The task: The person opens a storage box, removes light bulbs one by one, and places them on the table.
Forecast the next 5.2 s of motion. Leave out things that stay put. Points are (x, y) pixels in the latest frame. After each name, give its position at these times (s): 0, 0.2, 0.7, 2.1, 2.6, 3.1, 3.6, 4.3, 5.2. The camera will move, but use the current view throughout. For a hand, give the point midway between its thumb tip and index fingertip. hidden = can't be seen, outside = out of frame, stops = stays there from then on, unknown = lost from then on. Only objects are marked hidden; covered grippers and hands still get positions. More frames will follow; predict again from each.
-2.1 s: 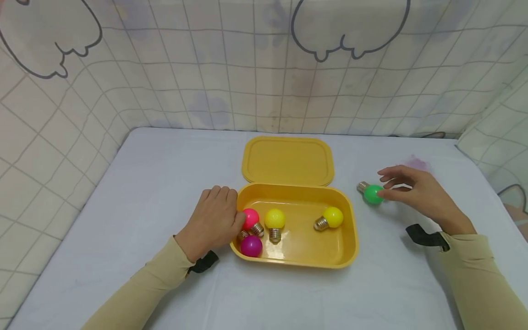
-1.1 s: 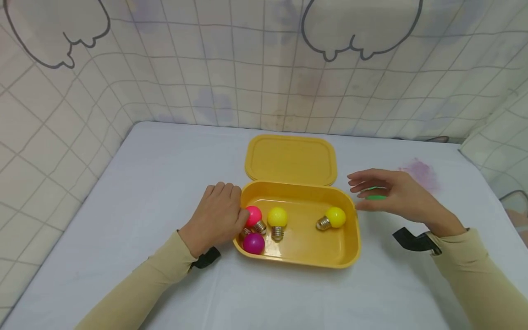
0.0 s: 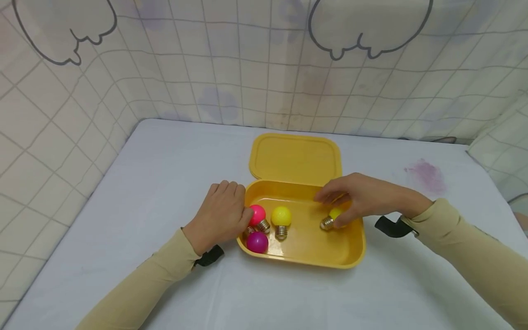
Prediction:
yellow light bulb: (333, 218) (336, 224) (338, 238) (334, 254) (332, 256) (331, 255) (329, 254) (329, 250) (330, 243)
right hand: (321, 211) (322, 215) (323, 224) (324, 248) (324, 251) (322, 252) (320, 250) (320, 244) (327, 236)

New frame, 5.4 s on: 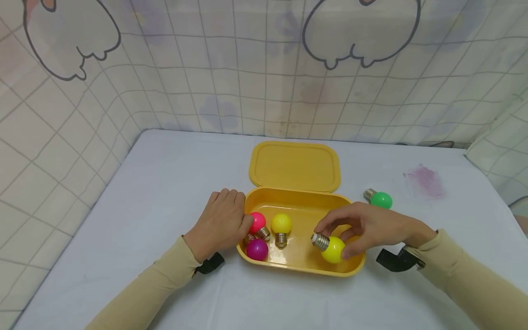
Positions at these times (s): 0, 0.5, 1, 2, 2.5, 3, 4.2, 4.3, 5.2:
yellow light bulb: (330, 247) (334, 240) (344, 225) (364, 193) (380, 183) (393, 179) (400, 190) (400, 191) (395, 192)
right hand: (326, 239) (333, 232) (341, 218) (361, 188) (377, 179) (389, 177) (394, 185) stops

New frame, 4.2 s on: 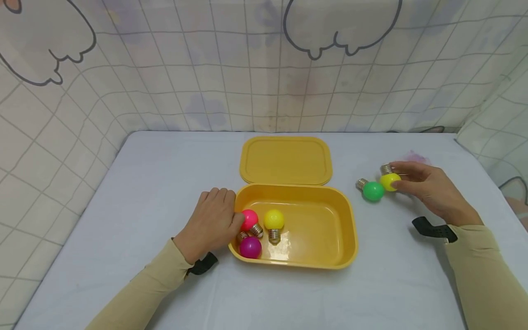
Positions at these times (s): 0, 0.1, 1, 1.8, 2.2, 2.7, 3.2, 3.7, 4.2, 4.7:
right hand: (385, 175) (384, 175) (383, 177) (386, 174) (383, 167) (361, 173) (334, 182) (310, 193) (293, 204) (281, 215)

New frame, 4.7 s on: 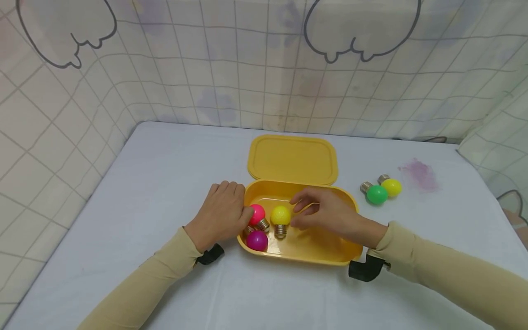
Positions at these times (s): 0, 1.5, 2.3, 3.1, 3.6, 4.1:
yellow light bulb: (280, 219) (277, 223) (278, 219) (284, 219) (290, 217) (301, 211)
right hand: (290, 212) (276, 222) (278, 218) (285, 218) (291, 216) (301, 211)

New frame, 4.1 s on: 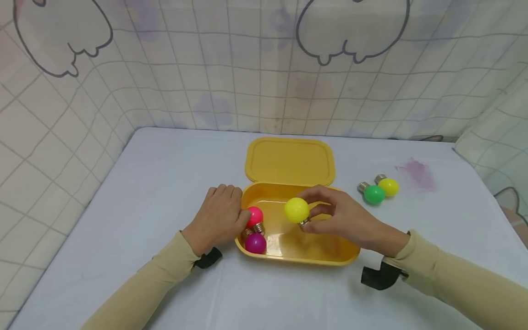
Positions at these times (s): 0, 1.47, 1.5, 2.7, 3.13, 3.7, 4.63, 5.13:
yellow light bulb: (298, 213) (339, 189) (340, 188) (373, 176) (394, 166) (409, 163) (412, 172) (408, 178)
right hand: (298, 212) (335, 191) (337, 190) (369, 179) (390, 169) (404, 164) (405, 173) (401, 178)

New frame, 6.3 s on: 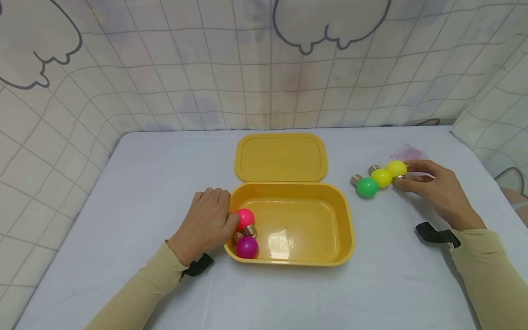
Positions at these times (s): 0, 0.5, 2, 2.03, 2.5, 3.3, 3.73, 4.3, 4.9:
right hand: (394, 172) (398, 169) (344, 173) (342, 174) (312, 181) (267, 194) (255, 205) (246, 212) (242, 218)

